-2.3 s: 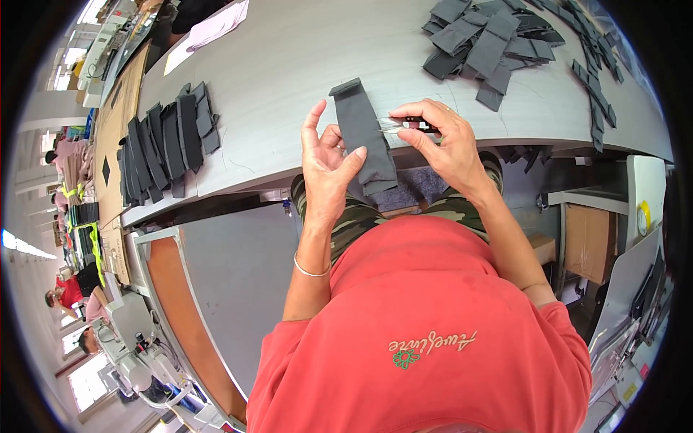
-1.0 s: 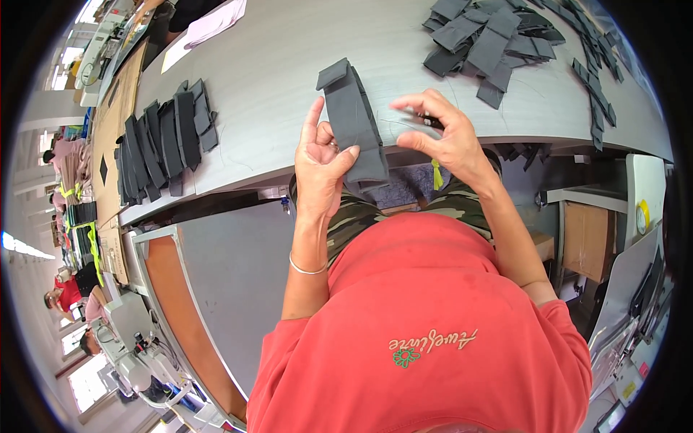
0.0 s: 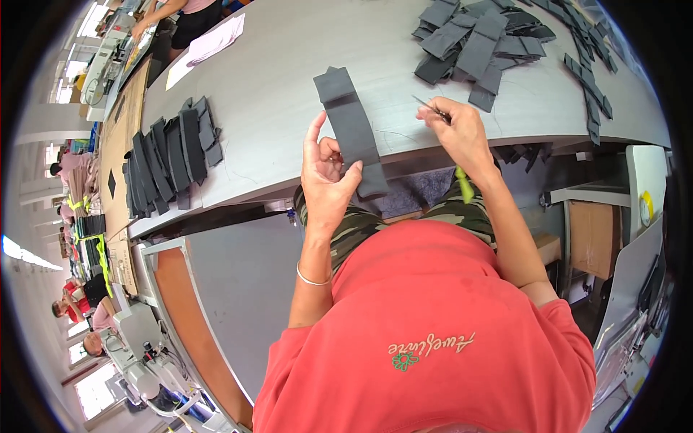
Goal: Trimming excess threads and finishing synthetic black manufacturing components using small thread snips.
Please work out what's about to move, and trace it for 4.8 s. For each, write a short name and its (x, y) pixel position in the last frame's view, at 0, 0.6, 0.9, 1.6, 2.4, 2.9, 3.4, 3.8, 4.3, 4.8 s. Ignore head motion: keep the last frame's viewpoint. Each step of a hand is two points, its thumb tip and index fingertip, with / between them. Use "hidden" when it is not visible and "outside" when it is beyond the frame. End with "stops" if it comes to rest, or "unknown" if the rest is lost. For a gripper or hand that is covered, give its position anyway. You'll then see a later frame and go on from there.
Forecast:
black thread snips with yellow-green ribbon: (435, 110) (418, 97) (413, 114) (409, 139) (400, 138) (414, 133) (430, 127) (411, 146) (382, 165) (435, 172)
dark gray sewn fabric collar piece: (351, 130) (382, 115) (363, 123) (373, 123) (367, 124) (366, 123) (335, 127) (339, 123) (340, 123) (337, 135)
left hand: (364, 165)/(324, 114) (364, 129)/(361, 108) (376, 120)/(355, 105) (380, 115)/(359, 112) (369, 115)/(357, 114) (370, 115)/(357, 113) (340, 124)/(331, 113) (345, 122)/(331, 115) (360, 133)/(343, 121) (341, 135)/(329, 126)
right hand: (418, 117)/(418, 118) (396, 109)/(391, 110) (395, 120)/(390, 88) (414, 141)/(415, 138) (410, 140)/(402, 134) (403, 141)/(394, 138) (420, 137)/(413, 118) (398, 156)/(389, 132) (392, 167)/(377, 160) (413, 173)/(417, 179)

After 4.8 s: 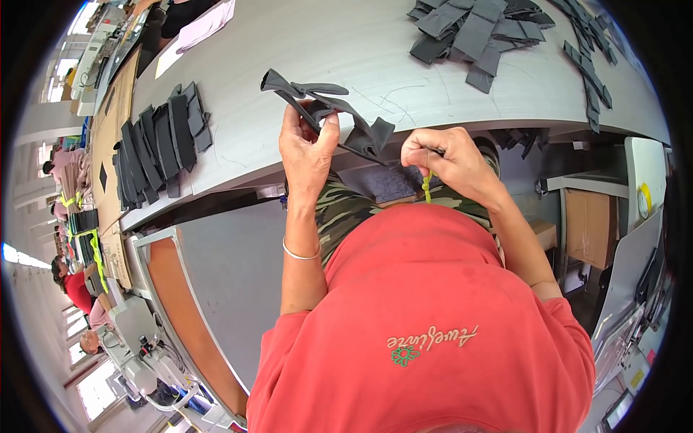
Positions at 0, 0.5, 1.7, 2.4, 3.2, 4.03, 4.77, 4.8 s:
black thread snips with yellow-green ribbon: (431, 152) (400, 97) (437, 100) (490, 104) (395, 39) (386, 38) (392, 84) (394, 82)
dark gray sewn fabric collar piece: (328, 115) (283, 116) hidden hidden hidden hidden hidden hidden
dark gray fabric collar piece with black band: hidden hidden hidden (366, 5) (351, 69) (343, 81) (327, 93) (323, 94)
gray sewn fabric strip: (478, 29) (478, 29) (478, 29) (478, 29) hidden (393, 39) (392, 27) (392, 27)
left hand: (332, 114)/(320, 106) (273, 108)/(281, 94) (373, 25)/(377, 15) (359, 10)/(371, 16) (344, 74)/(354, 78) (337, 88)/(349, 89) (318, 99)/(336, 94) (316, 100)/(335, 94)
right hand: (409, 153)/(412, 160) (391, 107)/(379, 102) (418, 87)/(400, 103) (481, 88)/(464, 97) (394, 44)/(390, 28) (388, 39)/(387, 30) (396, 85)/(395, 80) (396, 85)/(397, 80)

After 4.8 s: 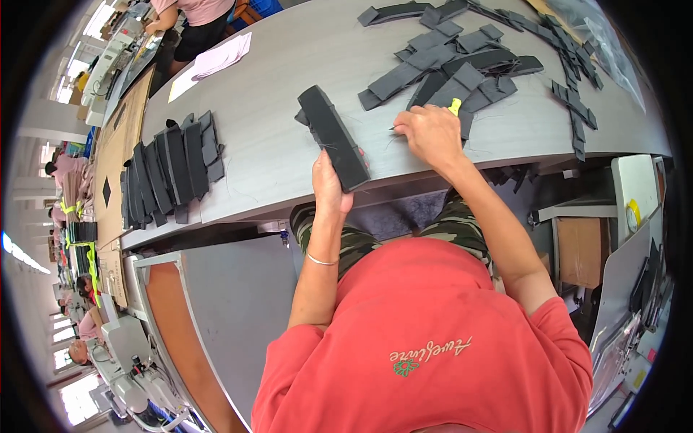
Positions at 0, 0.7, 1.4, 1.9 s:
black thread snips with yellow-green ribbon: (396, 128) (374, 151) (372, 157) (370, 160)
right hand: (399, 131)/(399, 126) (375, 153)/(371, 146) (372, 159)/(368, 151) (368, 161)/(366, 154)

